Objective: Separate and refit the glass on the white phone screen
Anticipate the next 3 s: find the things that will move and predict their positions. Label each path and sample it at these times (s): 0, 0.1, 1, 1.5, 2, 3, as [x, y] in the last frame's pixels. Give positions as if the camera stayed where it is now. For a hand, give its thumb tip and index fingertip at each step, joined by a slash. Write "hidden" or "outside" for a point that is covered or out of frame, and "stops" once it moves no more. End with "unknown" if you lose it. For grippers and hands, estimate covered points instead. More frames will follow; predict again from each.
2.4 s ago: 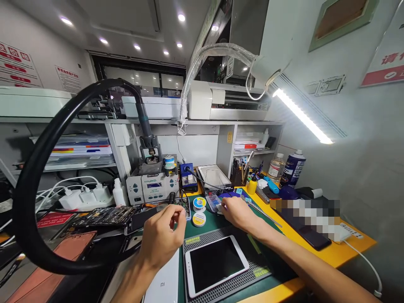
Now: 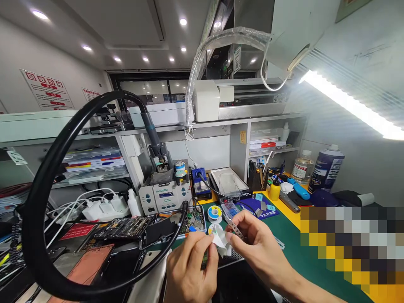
white cleaning cloth: [220, 238] [221, 237] [212, 242] [219, 245] [216, 241] [197, 232]
thin metal razor blade: [236, 230] [239, 227] [218, 228] [220, 230] [222, 229] [231, 223]
left hand: [209, 244]/[217, 239] [205, 239]/[210, 234] [204, 225]/[209, 229] [214, 228]/[208, 235] [208, 224]/[194, 242] [196, 226]/[194, 238]
right hand: [225, 233]/[232, 234] [228, 228]/[235, 230] [237, 244]/[222, 238] [237, 243]/[222, 239] [238, 245]/[221, 235] [239, 233]/[237, 238]

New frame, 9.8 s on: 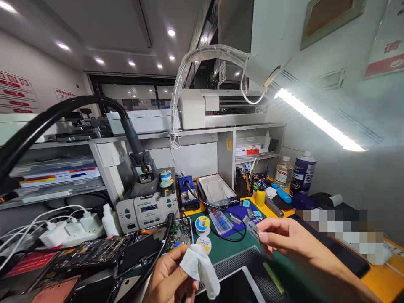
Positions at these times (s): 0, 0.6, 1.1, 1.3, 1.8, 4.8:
white cleaning cloth: [201, 268] [197, 265] [200, 265] [199, 273] [202, 280] hidden
thin metal razor blade: [254, 229] [200, 250] [200, 249] [202, 254] [204, 262] hidden
left hand: [193, 255]/[200, 262] [195, 257]/[203, 259] [199, 254]/[201, 267] [196, 258]/[197, 273] [202, 264]/[199, 280] unknown
right hand: [254, 236]/[254, 236] [201, 261]/[209, 265] [195, 262]/[207, 262] [196, 266]/[208, 272] [205, 280]/[215, 288] [265, 211]/[266, 207]

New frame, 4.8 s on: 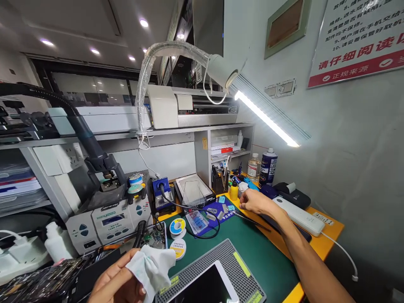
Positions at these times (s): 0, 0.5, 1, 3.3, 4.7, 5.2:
white cleaning cloth: hidden hidden [140, 260] [194, 253] [196, 258] [196, 258]
long thin metal tool: [246, 218] [242, 213] [229, 223] [236, 231] stops
right hand: [238, 205]/[240, 201] [244, 221]/[246, 217] [229, 222]/[232, 222] [204, 246]/[202, 251] [198, 195]/[199, 197] unknown

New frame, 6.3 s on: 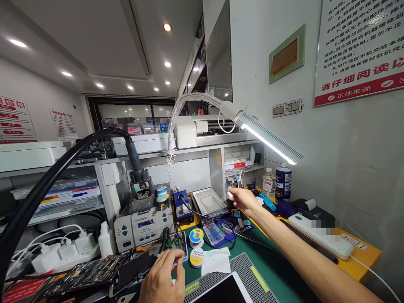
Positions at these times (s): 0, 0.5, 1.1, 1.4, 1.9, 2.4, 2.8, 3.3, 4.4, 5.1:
clear glass panel: [213, 195] [198, 213] [182, 251] [179, 243] [193, 250] [194, 253] [190, 250] [190, 252] [202, 240] [201, 217]
left hand: [180, 260]/[184, 258] [168, 244]/[177, 243] [172, 245]/[176, 247] [168, 242]/[170, 241] [170, 245]/[172, 249] [172, 249]/[174, 254] [174, 254]/[174, 255] [176, 247]/[178, 247] unknown
right hand: [228, 187]/[227, 189] [211, 211]/[212, 215] [198, 239]/[198, 250] [202, 239]/[202, 250] [211, 233]/[214, 243] [206, 236]/[209, 247] [201, 247]/[204, 257] [199, 258]/[203, 265] [212, 253]/[207, 254] [213, 238]/[212, 241]

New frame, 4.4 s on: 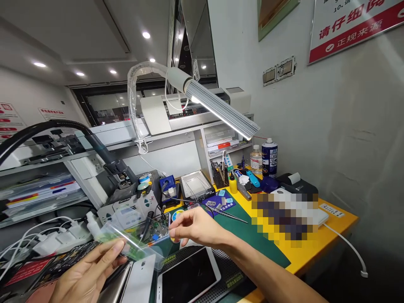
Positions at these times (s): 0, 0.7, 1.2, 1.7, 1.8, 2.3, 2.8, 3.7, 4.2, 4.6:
clear glass panel: [161, 226] [166, 203] [168, 205] [168, 261] [173, 262] [180, 272] [183, 276] [186, 277] stops
clear backing sheet: hidden [107, 269] [109, 271] outside stops
right hand: [166, 238]/[170, 236] [175, 222]/[178, 223] [178, 217]/[180, 219] [196, 237]/[197, 239] [200, 240]/[200, 242] [200, 244]/[201, 245] [203, 251]/[204, 251] [201, 251]/[206, 253] stops

